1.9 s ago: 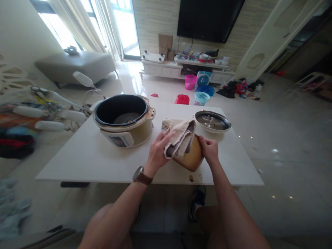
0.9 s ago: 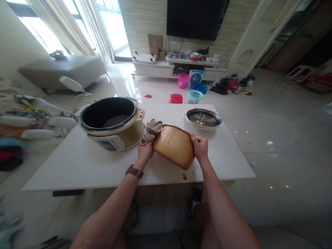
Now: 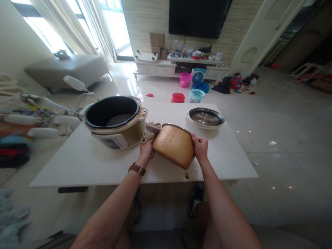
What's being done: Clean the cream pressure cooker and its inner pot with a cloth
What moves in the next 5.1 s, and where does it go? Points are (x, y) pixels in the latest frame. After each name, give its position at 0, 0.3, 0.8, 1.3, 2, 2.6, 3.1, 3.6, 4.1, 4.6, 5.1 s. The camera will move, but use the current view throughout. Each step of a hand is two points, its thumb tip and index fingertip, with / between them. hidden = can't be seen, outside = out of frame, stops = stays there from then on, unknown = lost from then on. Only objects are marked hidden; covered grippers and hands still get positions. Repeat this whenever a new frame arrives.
gold inner pot: (174, 145) (176, 146) (176, 147) (176, 147) (173, 147) (179, 150) (173, 146) (176, 148) (173, 145) (177, 148) (174, 146)
beige and brown patterned cloth: (151, 132) (154, 129) (157, 130) (157, 128) (150, 134) (167, 135) (150, 132) (163, 132) (149, 135) (160, 132) (151, 131)
left hand: (154, 136)/(152, 133) (157, 137)/(155, 133) (158, 138)/(157, 133) (160, 138)/(158, 134) (154, 138)/(153, 135) (163, 140)/(164, 134) (153, 136)/(152, 133) (159, 140)/(160, 132) (153, 139)/(152, 136) (160, 140)/(158, 133) (154, 138)/(153, 134)

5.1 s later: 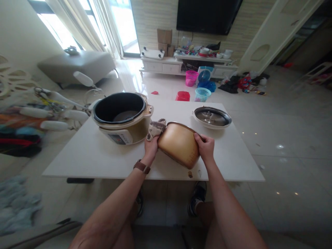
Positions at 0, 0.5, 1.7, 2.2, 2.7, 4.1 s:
beige and brown patterned cloth: (156, 129) (160, 126) (156, 132) (173, 131) (156, 130) (167, 128)
left hand: (159, 135)/(158, 132) (162, 134)/(160, 130) (160, 139)/(160, 135) (169, 142)/(172, 131) (160, 134)/(159, 131) (167, 137)/(166, 134)

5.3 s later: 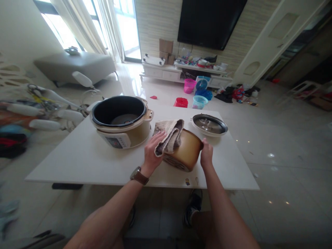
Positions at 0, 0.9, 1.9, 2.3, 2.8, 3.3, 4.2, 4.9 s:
gold inner pot: (184, 150) (182, 150) (178, 148) (179, 150) (185, 152) (180, 150) (178, 149) (186, 155)
beige and brown patterned cloth: (169, 136) (158, 137) (153, 134) (156, 132) (173, 139) (155, 140) (153, 137) (172, 139)
left hand: (165, 145)/(168, 135) (161, 142)/(161, 139) (156, 139)/(155, 136) (159, 139)/(158, 135) (169, 149)/(171, 139) (158, 143)/(158, 141) (156, 140)/(155, 136) (169, 148)/(170, 139)
right hand: (204, 137)/(204, 148) (204, 139)/(204, 150) (201, 141)/(195, 148) (200, 139)/(202, 149) stops

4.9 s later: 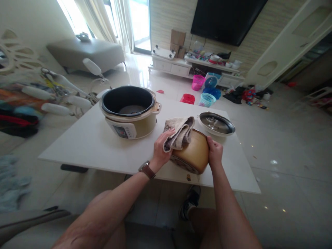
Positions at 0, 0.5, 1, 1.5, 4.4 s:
gold inner pot: (190, 151) (188, 148) (190, 148) (184, 143) (192, 146)
beige and brown patterned cloth: (178, 133) (163, 135) (181, 135) (158, 131) (188, 137)
left hand: (175, 143)/(177, 133) (166, 138)/(166, 136) (176, 145)/(178, 136) (162, 135)/(162, 132) (183, 148)/(189, 137)
right hand: (207, 136)/(209, 148) (211, 137)/(212, 149) (209, 137)/(208, 149) (209, 136)/(207, 146) (210, 141)/(206, 141)

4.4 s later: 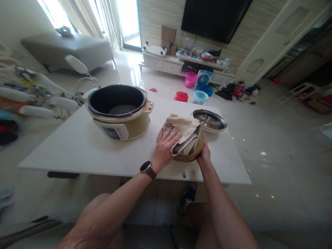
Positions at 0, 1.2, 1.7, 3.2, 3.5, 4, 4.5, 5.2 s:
gold inner pot: (186, 144) (182, 138) (187, 140) (180, 141) (182, 143) (177, 147) (174, 143) (181, 146)
beige and brown patterned cloth: (181, 135) (181, 142) (177, 141) (153, 119) (162, 127) (177, 136) (183, 137) (177, 147)
left hand: (177, 147)/(182, 135) (177, 157)/(182, 147) (177, 154)/(181, 143) (152, 126)/(154, 124) (154, 124)/(160, 123) (168, 132)/(172, 132) (163, 139)/(162, 132) (164, 142)/(167, 132)
right hand: (203, 138)/(199, 138) (203, 138)/(198, 140) (204, 141)/(200, 142) (167, 155)/(176, 160) (164, 159)/(170, 163) (184, 141)/(182, 135) (185, 142)/(183, 139) (177, 158)/(171, 145)

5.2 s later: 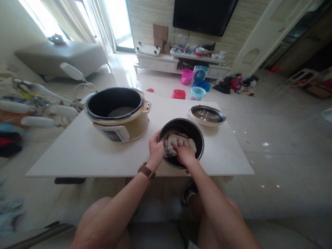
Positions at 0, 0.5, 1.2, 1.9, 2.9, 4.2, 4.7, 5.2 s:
gold inner pot: (181, 142) (180, 140) (180, 139) (180, 140) (181, 139) (176, 137) (175, 139) (180, 141)
beige and brown patterned cloth: (178, 144) (169, 144) (168, 144) (174, 147) (169, 144) (174, 146) (175, 146) (166, 142)
left hand: (164, 139)/(166, 129) (166, 139)/(171, 129) (163, 138)/(168, 125) (159, 136)/(161, 127) (161, 138)/(160, 132) (157, 137)/(160, 123) (156, 140)/(157, 128) (161, 142)/(161, 136)
right hand: (179, 155)/(171, 143) (170, 153)/(163, 150) (172, 153)/(166, 147) (175, 155)/(171, 154) (172, 153)/(165, 149) (177, 151)/(175, 153) (176, 151)/(174, 153) (170, 153)/(162, 148)

